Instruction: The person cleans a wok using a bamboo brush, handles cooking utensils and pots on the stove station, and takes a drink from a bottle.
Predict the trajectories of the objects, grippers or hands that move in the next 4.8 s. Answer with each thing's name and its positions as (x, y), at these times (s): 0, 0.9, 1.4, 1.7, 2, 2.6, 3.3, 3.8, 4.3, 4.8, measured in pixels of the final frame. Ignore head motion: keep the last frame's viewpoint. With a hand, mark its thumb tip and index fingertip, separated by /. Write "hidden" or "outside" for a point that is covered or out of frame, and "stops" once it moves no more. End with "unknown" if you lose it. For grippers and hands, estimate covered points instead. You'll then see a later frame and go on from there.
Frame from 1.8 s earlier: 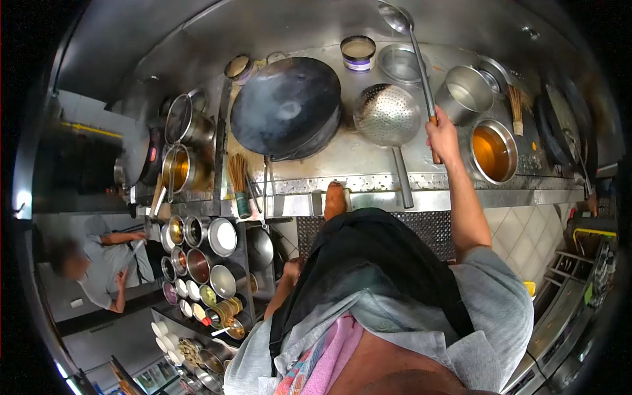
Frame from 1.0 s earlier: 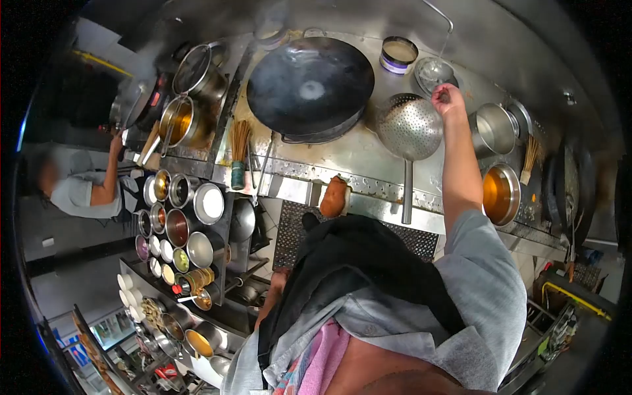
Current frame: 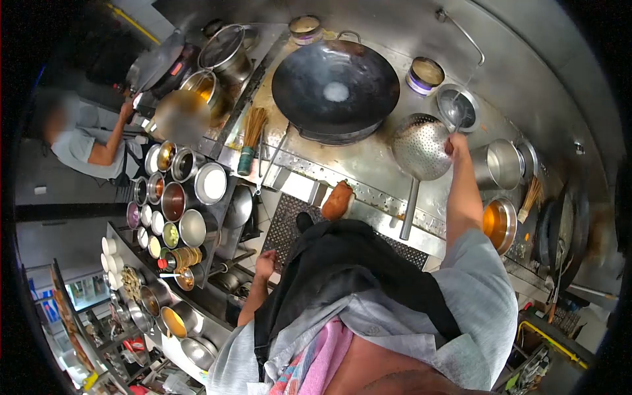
long steel ladle with wooden handle: (460, 118) (401, 42) (389, 35) (430, 70) (446, 99) (436, 97) (383, 26) (369, 32) (394, 55) (398, 67)
bamboo brush with green handle: (252, 140) (249, 134) (239, 115) (261, 52) (280, 39) (243, 63) (278, 35) (282, 24) (265, 54) (287, 50)
left hand: (271, 250)/(274, 254) (250, 161)/(240, 143) (238, 140)/(232, 133) (256, 57)/(256, 60) (275, 41)/(275, 45) (232, 73)/(235, 74) (271, 36)/(272, 41) (278, 30)/(272, 22) (259, 54)/(265, 49) (275, 51)/(283, 45)
right hand: (451, 134)/(448, 137) (431, 50)/(432, 50) (419, 64)/(418, 67) (448, 114)/(449, 115) (454, 135)/(452, 137) (454, 114)/(454, 114) (421, 45)/(414, 48) (406, 65)/(405, 69) (427, 103)/(428, 105) (429, 119)/(430, 120)

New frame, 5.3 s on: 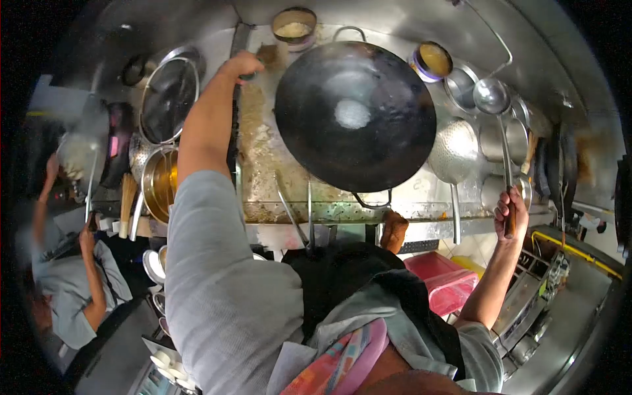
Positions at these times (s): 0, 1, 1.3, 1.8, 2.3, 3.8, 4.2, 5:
long steel ladle with wooden handle: (505, 148) (529, 196) (517, 200) (518, 220) (512, 222) stops
bamboo brush with green handle: (261, 59) (246, 145) (241, 179) (269, 235) (242, 232) (264, 167) (253, 207) (304, 212)
steel tongs: (299, 212) (299, 212) (299, 212) (299, 212) (299, 212) (340, 234) (391, 240) (413, 195)
left hand: (264, 68)/(258, 57) (242, 161)/(237, 139) (243, 199)/(232, 178) (272, 269)/(247, 247) (249, 261)/(224, 238) (261, 189)/(255, 167) (246, 230)/(237, 204) (306, 235)/(293, 215)
right hand: (514, 191)/(513, 192) (507, 213)/(514, 207) (501, 215)/(509, 210) (499, 228)/(508, 226) (429, 234)/(426, 223) (356, 274)/(363, 252) (394, 284)/(401, 272) (397, 230)/(404, 231)

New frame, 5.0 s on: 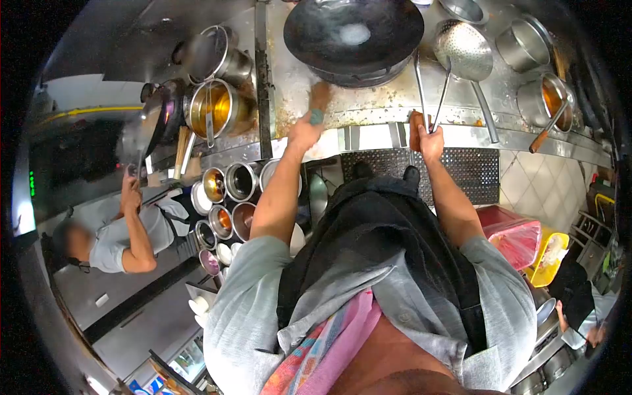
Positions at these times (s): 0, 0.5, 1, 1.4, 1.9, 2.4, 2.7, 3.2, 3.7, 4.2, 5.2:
bamboo brush with green handle: (317, 106) (406, 100) (323, 111) (356, 116) (371, 116) (439, 106) (477, 119) (363, 118) (280, 127) (277, 124) (241, 131)
steel tongs: (433, 94) (454, 96) (471, 103) (489, 109) (502, 126) (516, 136) (513, 136) (460, 93) (435, 99) (439, 119) (326, 123)
left hand: (319, 125)/(309, 112) (393, 124)/(389, 102) (322, 128)/(313, 116) (352, 135)/(344, 118) (364, 124)/(371, 110) (433, 114)/(434, 98) (458, 118)/(468, 116) (336, 122)/(350, 118) (263, 129)/(268, 128) (260, 129)/(264, 127) (244, 158)/(233, 145)
right hand: (420, 125)/(430, 130) (433, 129)/(442, 134) (450, 141)/(458, 146) (466, 146)/(474, 151) (479, 160)/(485, 164) (490, 169)/(496, 176) (489, 170)/(495, 176) (447, 133)/(456, 138) (422, 130)/(434, 133) (429, 160)/(440, 163) (325, 145)/(326, 152)

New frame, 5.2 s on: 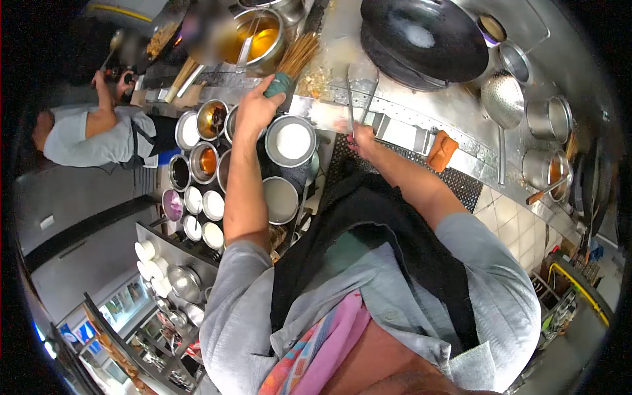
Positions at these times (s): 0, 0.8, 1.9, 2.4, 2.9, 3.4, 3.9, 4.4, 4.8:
long steel ladle with wooden handle: (550, 188) (553, 180) (353, 93) (344, 109) (362, 105) (500, 220) (485, 303) (534, 261) (547, 137)
bamboo brush with green handle: (290, 67) (320, 65) (272, 103) (270, 109) (273, 110) (314, 114) (338, 106) (327, 81) (345, 63)
left hand: (282, 97)/(271, 78) (321, 104)/(301, 87) (280, 141)/(263, 124) (278, 147)/(262, 131) (281, 150)/(266, 132) (317, 145)/(295, 130) (341, 135)/(319, 118) (333, 111)/(313, 95) (350, 92)/(329, 79)
right hand: (353, 121)/(350, 128) (540, 174)/(537, 178) (385, 131)/(388, 123) (385, 145)/(386, 138) (386, 142)/(383, 140) (480, 263)/(475, 252) (467, 300)/(467, 303) (512, 262)/(515, 263) (529, 165)/(532, 161)

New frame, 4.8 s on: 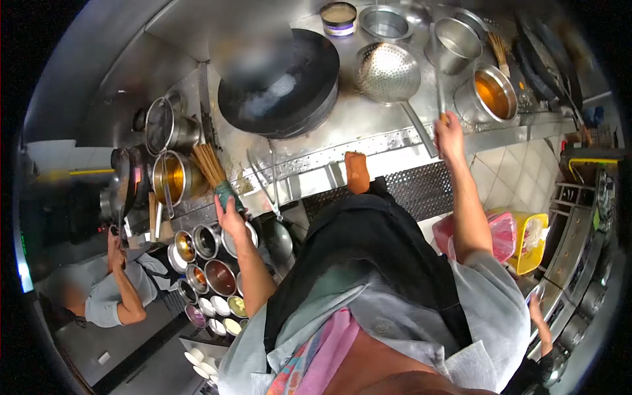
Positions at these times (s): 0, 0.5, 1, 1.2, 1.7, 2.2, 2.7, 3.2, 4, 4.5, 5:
long steel ladle with wooden handle: (438, 74) (400, 30) outside outside (325, 0) (362, 26) (326, 2) (250, 9) (358, 19) (333, 11) (269, 1)
bamboo brush with green handle: (216, 178) (231, 194) (235, 193) (218, 175) (196, 142) (196, 123) (192, 67) (196, 61) (204, 83) (189, 70) (206, 86)
left hand: (229, 198)/(216, 195) (252, 213)/(235, 214) (257, 213)/(241, 213) (234, 193)/(221, 192) (206, 161)/(196, 158) (201, 136)/(196, 138) (192, 76)/(188, 77) (186, 71)/(187, 64) (195, 89)/(196, 84) (186, 79)/(181, 75) (198, 91)/(199, 89)
right hand: (437, 121)/(441, 113) (400, 48)/(400, 50) (405, 11)/(407, 12) outside (372, 25)/(372, 26) (385, 35)/(387, 36) (381, 8)/(374, 14) (305, 7)/(307, 10) (383, 41)/(385, 44) (383, 20)/(382, 22) outside/(328, 2)

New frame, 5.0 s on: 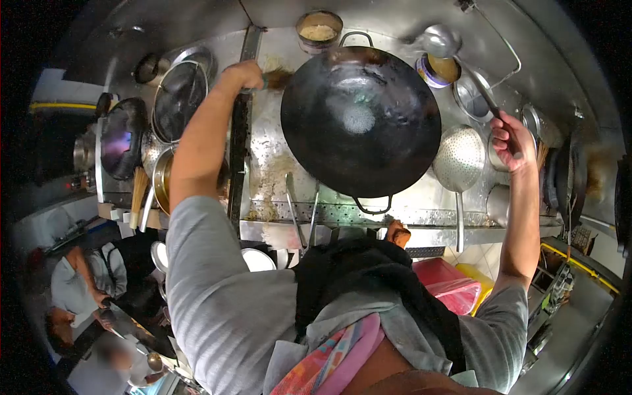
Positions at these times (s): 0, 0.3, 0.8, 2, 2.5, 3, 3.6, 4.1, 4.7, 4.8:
long steel ladle with wooden handle: (477, 84) (445, 68) (388, 41) (534, 229) (521, 241) (517, 260) (506, 261) stops
bamboo brush with green handle: (272, 79) (260, 43) (250, 109) (258, 197) (259, 231) (246, 213) (249, 232) (267, 183) (267, 139) (278, 158)
steel tongs: (303, 213) (303, 213) (303, 213) (303, 213) (303, 213) (303, 213) (303, 213) (304, 216) (384, 249) (398, 255)
left hand: (260, 83)/(258, 76) (252, 58)/(247, 52) (242, 110)/(234, 108) (258, 208)/(250, 200) (259, 245)/(247, 238) (244, 232)/(231, 213) (247, 246)/(238, 230) (263, 205)/(256, 186) (267, 158)/(258, 140) (277, 180)/(270, 162)
right hand: (502, 112)/(499, 114) (466, 99)/(463, 94) (418, 55)/(417, 58) (509, 249)/(521, 239) (498, 248)/(505, 244) (497, 251)/(504, 249) (288, 262)/(281, 249) (311, 248)/(308, 252) (389, 293)/(383, 294) (398, 296)/(391, 297)

